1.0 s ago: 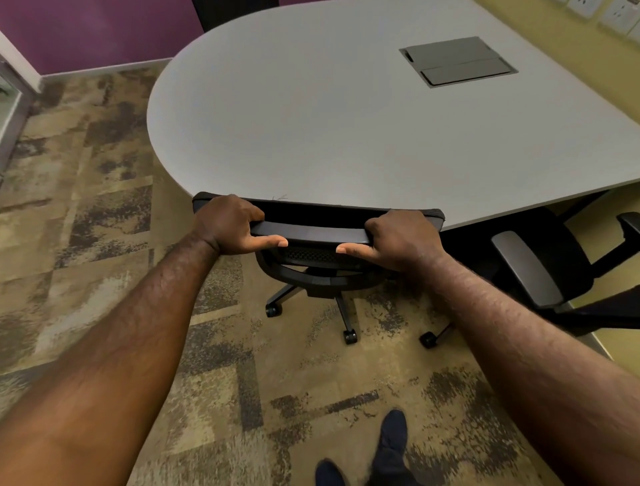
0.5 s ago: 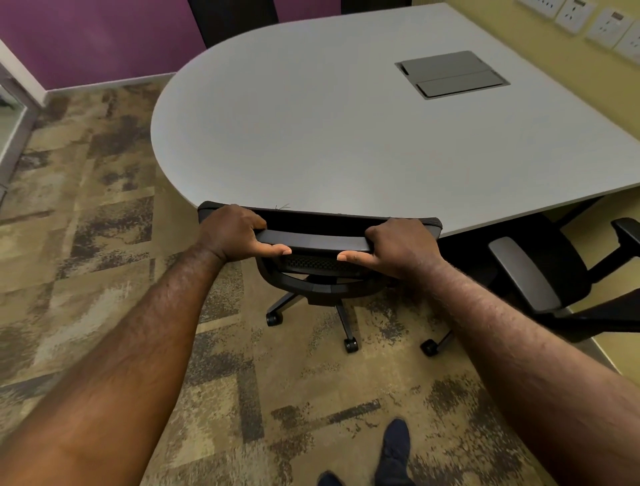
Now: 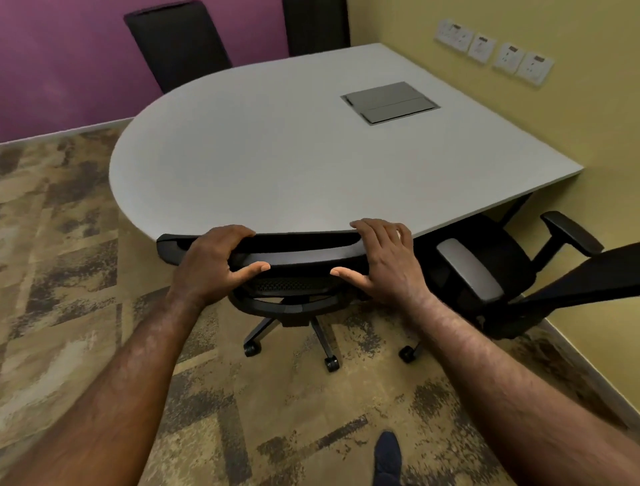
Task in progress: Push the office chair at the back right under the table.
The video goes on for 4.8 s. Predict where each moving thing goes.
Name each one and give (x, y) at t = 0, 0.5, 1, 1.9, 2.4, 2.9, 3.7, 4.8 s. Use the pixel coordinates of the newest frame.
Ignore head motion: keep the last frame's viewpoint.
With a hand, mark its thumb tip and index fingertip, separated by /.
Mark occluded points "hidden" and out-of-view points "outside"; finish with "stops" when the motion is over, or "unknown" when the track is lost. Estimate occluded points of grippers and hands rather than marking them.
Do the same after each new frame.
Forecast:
left hand: (267, 262)/(254, 232) (458, 219)/(446, 184) (477, 243)/(453, 222) (455, 261)/(431, 249) (459, 261)/(453, 265) (460, 264)/(452, 272) (454, 270)/(446, 277) (538, 216)/(525, 184)
right hand: (335, 267)/(356, 225) (479, 241)/(505, 216) (489, 255)/(513, 236) (458, 271)/(481, 259) (454, 279)/(482, 261) (452, 285)/(478, 268) (445, 288)/(473, 271) (595, 203)/(612, 178)

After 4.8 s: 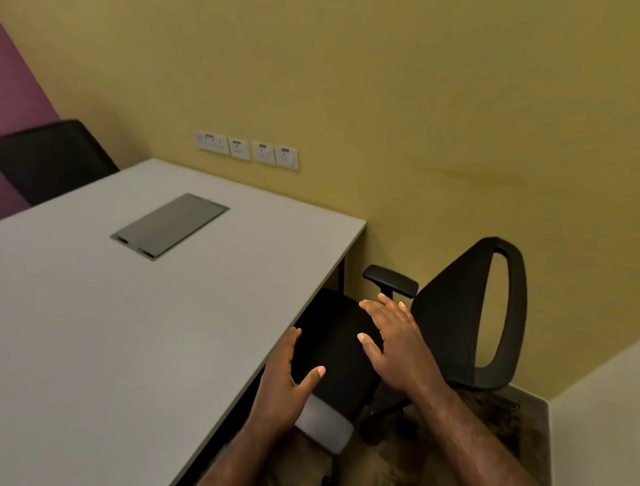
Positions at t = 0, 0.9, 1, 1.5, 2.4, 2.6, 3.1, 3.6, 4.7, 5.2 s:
black mesh office chair: (425, 341) (425, 341) (425, 341) (441, 332) (417, 320) (410, 317) (385, 310) (368, 298) (351, 289) (355, 289)
left hand: (323, 365)/(296, 325) (409, 292)/(387, 247) (437, 292)/(413, 248) (549, 337)/(510, 297) (510, 327)/(481, 334) (492, 322)/(462, 330) (442, 307)/(415, 314) (414, 291)/(396, 299) (368, 276)/(347, 287) (373, 272)/(353, 282)
right hand: (361, 330)/(361, 296) (511, 289)/(507, 242) (531, 286)/(523, 240) (552, 302)/(522, 272) (485, 284)/(482, 277) (470, 280)/(466, 276) (435, 263)/(433, 263) (405, 256)/(406, 252) (382, 248)/(379, 242) (381, 245)/(379, 239)

